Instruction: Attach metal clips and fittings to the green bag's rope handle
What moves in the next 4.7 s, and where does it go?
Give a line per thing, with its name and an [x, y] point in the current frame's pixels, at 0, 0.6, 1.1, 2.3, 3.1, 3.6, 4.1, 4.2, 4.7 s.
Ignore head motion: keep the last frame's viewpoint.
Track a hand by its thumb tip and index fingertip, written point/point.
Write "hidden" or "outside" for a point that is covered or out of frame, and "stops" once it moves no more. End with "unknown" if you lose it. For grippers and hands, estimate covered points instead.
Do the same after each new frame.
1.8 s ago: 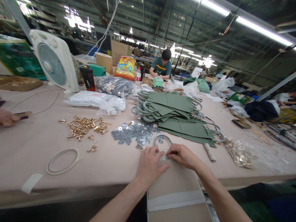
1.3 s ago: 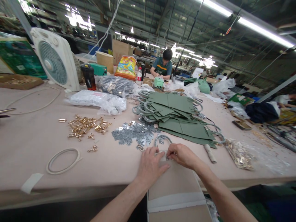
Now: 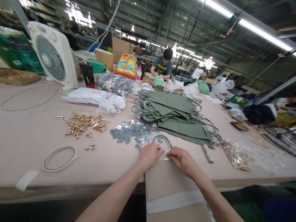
beige-backed bag panel with rope handle: [174, 190] [172, 182] [167, 182] [168, 192] [172, 192] [175, 191] [176, 189] [177, 188] [180, 185]
small silver backing plate: [167, 158] [167, 158] [179, 153] stops
small silver backing plate: hidden hidden hidden [153, 138] [152, 160] stops
left hand: [164, 150]/[161, 154] [159, 157]/[159, 150] [157, 168]/[155, 158] [153, 166]/[152, 165] [156, 170]/[152, 161] [155, 168]/[153, 158] [168, 172]/[179, 161] [177, 173]/[184, 160] [185, 170]/[184, 157]
right hand: [170, 157]/[167, 159] [167, 156]/[166, 157] [148, 141]/[146, 141] [153, 140]/[153, 140] [152, 163]/[150, 161] [162, 161]/[160, 160] [186, 166]/[186, 160] [186, 167]/[186, 160] [207, 150]/[211, 149]

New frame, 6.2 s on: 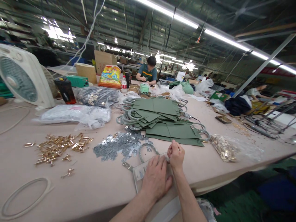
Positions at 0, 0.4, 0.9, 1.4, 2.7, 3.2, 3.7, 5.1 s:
beige-backed bag panel with rope handle: [163, 195] [163, 194] [163, 195] [164, 196] [164, 203] [162, 196] [161, 201] [161, 204]
tape-wrapped metal rod tool: [171, 154] [169, 152] [171, 155] [175, 155] [167, 169] [162, 163] [162, 165] [159, 164]
left hand: [172, 177]/[168, 162] [174, 177]/[167, 161] [172, 177]/[166, 161] [172, 178]/[166, 163] [154, 172]/[157, 165] [153, 169]/[156, 164] [154, 172]/[157, 167] [155, 179]/[154, 168]
right hand: [174, 141]/[172, 150] [172, 134]/[171, 142] [177, 141]/[175, 150] [180, 144]/[176, 153] [178, 162]/[173, 170] [166, 151]/[163, 161] [164, 154]/[161, 164] [163, 149]/[162, 160]

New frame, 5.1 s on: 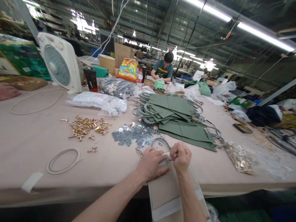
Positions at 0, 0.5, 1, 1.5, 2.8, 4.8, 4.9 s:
tape-wrapped metal rod tool: [173, 158] [173, 158] [173, 162] [167, 163] [167, 159] [145, 167] [149, 166]
left hand: [170, 170]/[169, 160] [170, 169]/[170, 159] [169, 170]/[169, 159] [167, 169]/[167, 162] [169, 175]/[166, 163] [149, 175]/[157, 167] [151, 177]/[157, 164]
right hand: [183, 144]/[180, 154] [180, 146]/[177, 156] [180, 156]/[177, 166] [168, 150]/[168, 159] [171, 146]/[170, 157] [156, 157]/[152, 168] [161, 154]/[156, 165]

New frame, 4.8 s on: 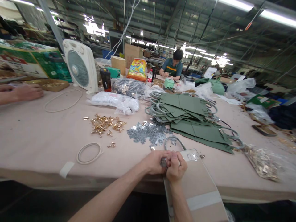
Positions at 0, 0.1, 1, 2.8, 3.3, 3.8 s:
beige-backed bag panel with rope handle: [192, 189] [191, 188] [191, 188] [195, 196] stops
tape-wrapped metal rod tool: [166, 162] [170, 162] [177, 160] hidden hidden [220, 161]
strip of off-white tape: [67, 168] [67, 168] [67, 168] [67, 168] [61, 176] [118, 192]
left hand: [167, 171]/[174, 164] [169, 172]/[174, 161] [169, 175]/[174, 159] [127, 186]/[124, 170] [46, 181]/[45, 182] [109, 196]/[114, 197]
right hand: [174, 154]/[171, 164] [179, 151]/[175, 161] [184, 155]/[180, 165] unknown

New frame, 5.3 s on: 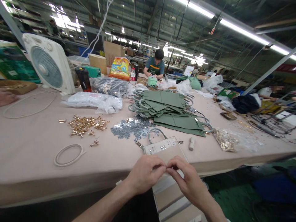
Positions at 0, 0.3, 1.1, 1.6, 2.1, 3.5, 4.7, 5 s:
beige-backed bag panel with rope handle: [171, 176] [171, 176] [168, 167] [168, 166] [168, 167] [169, 174] [168, 170] [167, 168]
strip of off-white tape: [166, 171] [161, 170] [153, 161] [153, 160] [154, 159] [158, 171] [153, 163] [152, 162]
left hand: [165, 167]/[168, 174] [163, 164]/[161, 171] [155, 158]/[157, 162] [154, 158]/[157, 162] [154, 160]/[156, 149] [159, 169]/[160, 174] [152, 162]/[153, 165] [152, 162]/[153, 164]
right hand: [169, 169]/[168, 171] [170, 173]/[169, 176] [173, 139]/[174, 142] [171, 142]/[171, 140] [171, 136]/[171, 135] [163, 168]/[161, 171] [162, 145]/[162, 148] [160, 144]/[160, 148]

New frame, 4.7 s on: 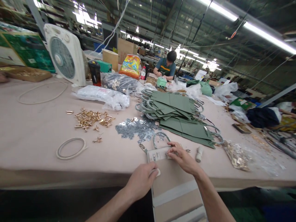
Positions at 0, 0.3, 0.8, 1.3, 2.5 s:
beige-backed bag panel with rope handle: [174, 184] [173, 181] [172, 180] [170, 181] [173, 192]
strip of off-white tape: [157, 173] [157, 172] [157, 170] [158, 171] [158, 179]
left hand: [157, 172]/[158, 175] [156, 171]/[157, 174] [156, 169]/[158, 173] [158, 169]/[161, 172] [159, 180]/[160, 188]
right hand: [169, 153]/[168, 157] [167, 152]/[166, 156] [166, 153]/[164, 151] [167, 150]/[164, 147] [162, 179]/[160, 182]

